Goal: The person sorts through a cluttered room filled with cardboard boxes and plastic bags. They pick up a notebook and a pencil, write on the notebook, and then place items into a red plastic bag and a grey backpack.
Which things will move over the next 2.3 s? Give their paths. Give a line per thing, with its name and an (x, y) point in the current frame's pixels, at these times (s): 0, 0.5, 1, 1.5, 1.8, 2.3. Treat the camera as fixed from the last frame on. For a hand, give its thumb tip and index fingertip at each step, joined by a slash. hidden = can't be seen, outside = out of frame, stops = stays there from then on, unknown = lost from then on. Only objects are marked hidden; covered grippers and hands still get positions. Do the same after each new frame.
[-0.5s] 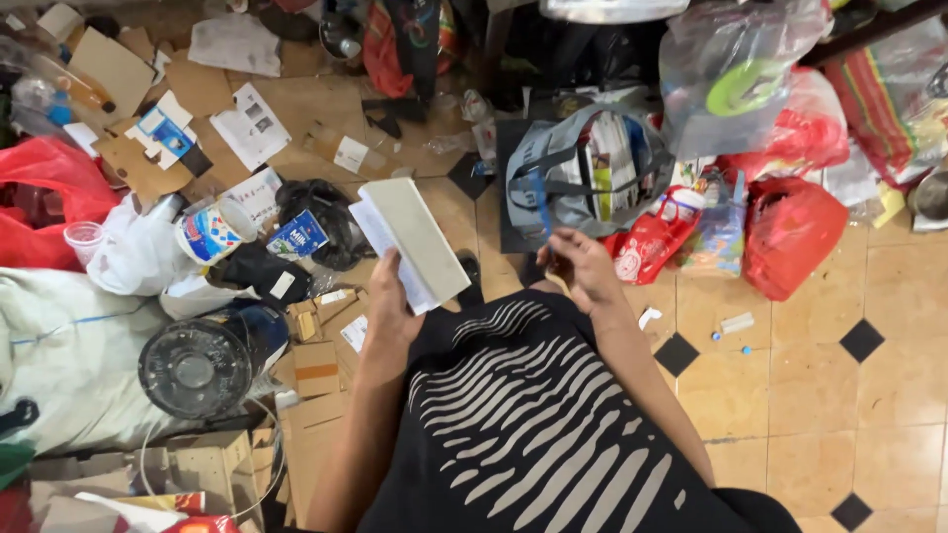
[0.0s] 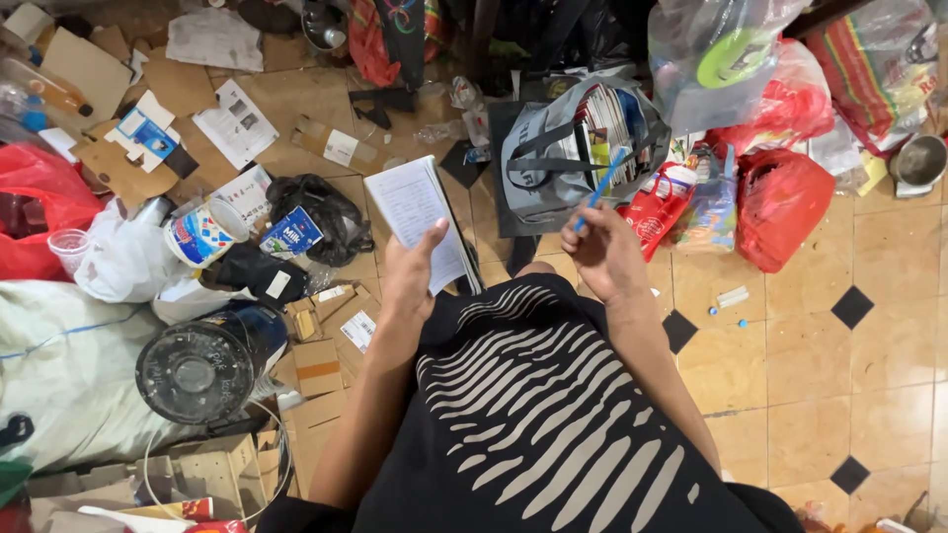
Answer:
lined paper notebook: (421, 224) (457, 218) (518, 168) (611, 119) (630, 111) (641, 113)
blue pencil: (598, 191) (665, 213) (596, 255) (655, 325) (658, 331) (667, 320)
left hand: (441, 225)/(442, 212) (480, 223)/(473, 206) (480, 183)/(495, 174) (529, 143)/(573, 139) (534, 136)/(582, 128) (543, 147)/(597, 139)
right hand: (589, 214)/(587, 215) (631, 223)/(629, 221) (538, 234)/(539, 214) (566, 265)/(578, 249) (568, 273)/(585, 261) (577, 274)/(589, 263)

